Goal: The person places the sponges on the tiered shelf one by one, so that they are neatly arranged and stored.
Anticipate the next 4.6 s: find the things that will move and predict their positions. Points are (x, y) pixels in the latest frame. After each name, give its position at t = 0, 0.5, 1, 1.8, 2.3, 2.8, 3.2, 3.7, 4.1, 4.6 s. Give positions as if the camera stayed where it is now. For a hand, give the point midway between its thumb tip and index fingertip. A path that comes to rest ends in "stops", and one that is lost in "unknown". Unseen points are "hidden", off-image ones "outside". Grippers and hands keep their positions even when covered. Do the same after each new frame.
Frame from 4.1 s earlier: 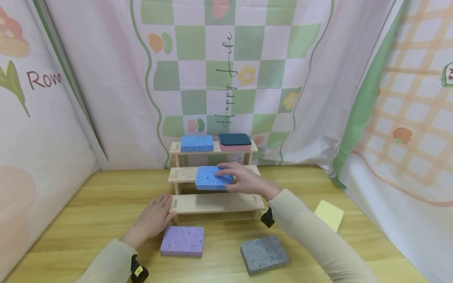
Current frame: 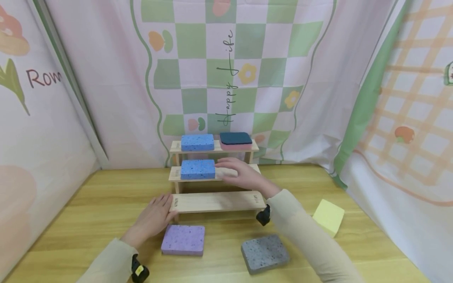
right hand: (228, 172) (245, 175) (265, 179) (294, 184) (310, 191) (326, 197) (332, 203) (330, 212) stops

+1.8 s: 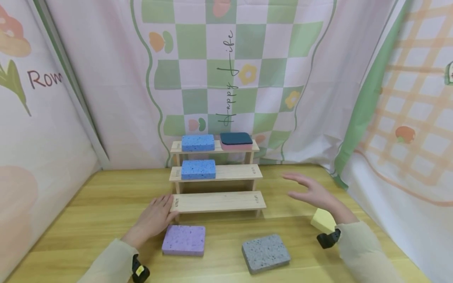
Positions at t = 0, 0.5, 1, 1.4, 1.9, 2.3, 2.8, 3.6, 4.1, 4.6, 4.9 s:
yellow sponge: (326, 219) (326, 219) (326, 219) (326, 219) (328, 219) (328, 218) (322, 218) (320, 217) (315, 213) (310, 207) (305, 202)
right hand: (294, 184) (311, 192) (327, 197) (333, 203) (331, 212) (330, 213) (331, 215) (331, 215) (328, 211) (322, 205) (318, 200)

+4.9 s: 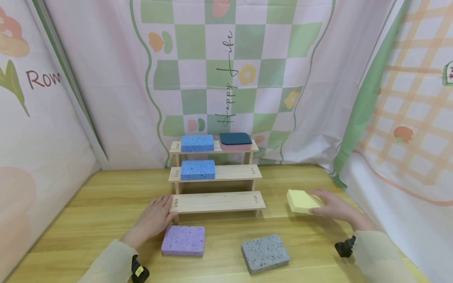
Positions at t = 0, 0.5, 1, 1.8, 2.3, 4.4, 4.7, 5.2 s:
yellow sponge: (305, 201) (299, 192) (287, 181) (259, 172) (249, 169) (237, 168) stops
right hand: (317, 200) (310, 191) (299, 180) (271, 170) (261, 168) (247, 169) (248, 168) (255, 169)

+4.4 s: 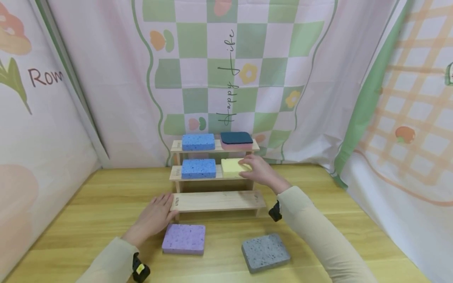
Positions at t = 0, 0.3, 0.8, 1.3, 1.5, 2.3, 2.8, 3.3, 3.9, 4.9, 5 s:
gray speckled sponge: (265, 252) (265, 252) (265, 252) (265, 252) (265, 252) (265, 252) (266, 253) (265, 253) (264, 248) (258, 234) (257, 233)
right hand: (248, 168) (249, 168) (256, 168) (263, 184) (264, 195) (267, 238) (274, 248) (276, 250) (275, 244) (269, 231) (269, 229)

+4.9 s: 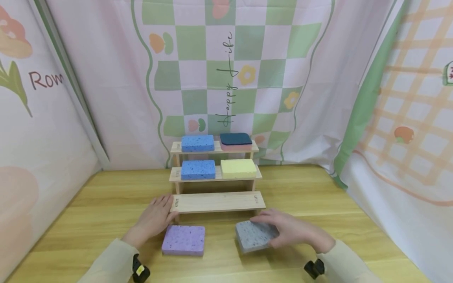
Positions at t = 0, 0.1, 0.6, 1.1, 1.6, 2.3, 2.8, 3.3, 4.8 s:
gray speckled sponge: (258, 235) (257, 234) (251, 225) (238, 217) (223, 210) (211, 201) (203, 200) stops
right hand: (269, 232) (268, 230) (262, 221) (250, 213) (235, 206) (222, 200) (214, 199) (212, 199) (204, 220)

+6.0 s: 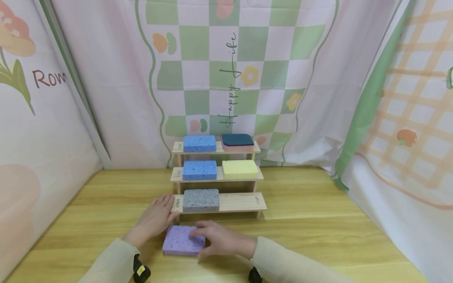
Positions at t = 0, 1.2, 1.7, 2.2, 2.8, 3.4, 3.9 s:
purple speckled sponge: (185, 241) (193, 242) (199, 235) (209, 221) (227, 202) (239, 196) hidden
right hand: (202, 247) (212, 244) (220, 237) (230, 225) (247, 207) (257, 200) unknown

